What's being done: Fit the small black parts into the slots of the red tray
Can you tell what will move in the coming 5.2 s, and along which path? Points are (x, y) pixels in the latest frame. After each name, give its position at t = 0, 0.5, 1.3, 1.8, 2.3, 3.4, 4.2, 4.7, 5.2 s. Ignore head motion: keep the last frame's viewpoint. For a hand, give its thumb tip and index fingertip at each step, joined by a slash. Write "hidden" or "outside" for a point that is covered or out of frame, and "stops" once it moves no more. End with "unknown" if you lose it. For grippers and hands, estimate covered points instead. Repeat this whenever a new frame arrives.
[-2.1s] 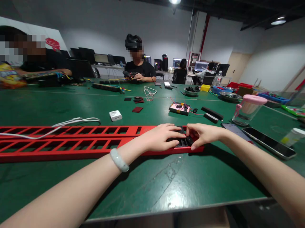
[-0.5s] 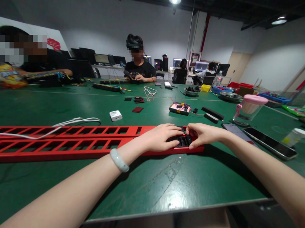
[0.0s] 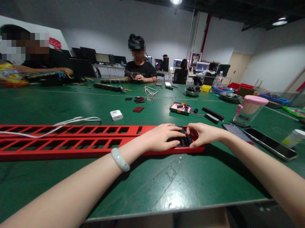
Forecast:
first bunch of small black parts: (184, 130) (184, 130) (179, 130) (175, 130) (174, 130) (175, 129) stops
left hand: (179, 144)/(188, 137) (179, 144)/(187, 137) (179, 140)/(183, 128) (171, 132)/(172, 129) (170, 131)/(169, 129) (173, 128)/(170, 125) (170, 127)/(170, 125) (173, 123)/(174, 123) (175, 134)/(177, 127)
right hand: (191, 149)/(190, 137) (189, 144)/(189, 137) (182, 132)/(183, 129) (179, 135)/(178, 128) (180, 132)/(177, 128) (178, 131)/(176, 125) (179, 130)/(176, 125) (179, 129)/(174, 123) (181, 133)/(175, 126)

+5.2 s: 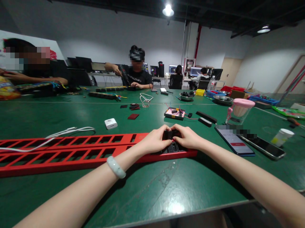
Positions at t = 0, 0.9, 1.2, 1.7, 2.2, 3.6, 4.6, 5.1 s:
first bunch of small black parts: (168, 135) (166, 128) (166, 129) (163, 129) (163, 129) (163, 129) hidden hidden
second bunch of small black parts: (172, 148) (172, 148) (172, 148) (165, 148) (169, 148) (165, 148) (165, 130) (163, 130)
left hand: (170, 141)/(172, 133) (163, 131)/(170, 122) (163, 132)/(170, 126) (164, 135)/(160, 136) (165, 140)/(160, 145) (161, 148)/(166, 143) (163, 126)/(163, 126) (152, 128)/(153, 127)
right hand: (176, 139)/(169, 132) (172, 134)/(167, 130) (173, 132)/(167, 130) (170, 155)/(166, 145) (176, 139)/(175, 139) (170, 143)/(165, 138) (172, 129)/(171, 123) (177, 128)/(174, 124)

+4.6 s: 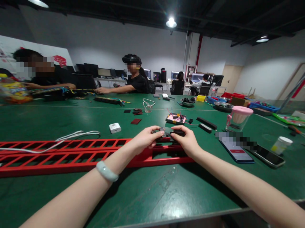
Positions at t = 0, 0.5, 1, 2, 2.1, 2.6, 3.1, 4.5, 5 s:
small black part with pale underside: hidden hidden hidden hidden hidden (172, 136) (167, 135) (164, 141) (165, 139)
left hand: (165, 132)/(165, 132) (154, 133)/(155, 132) (155, 134)/(155, 131) (150, 134)/(158, 128) (151, 134)/(159, 129) (151, 134)/(158, 131) (155, 134)/(158, 129) (163, 143)/(166, 138) (162, 138)/(167, 136)
right hand: (173, 135)/(172, 129) (179, 133)/(176, 130) (179, 143)/(174, 143) (175, 138)/(170, 131) (174, 139)/(171, 130) (170, 144)/(168, 128) (164, 142)/(165, 132) (162, 147)/(161, 140) (162, 145)/(162, 136)

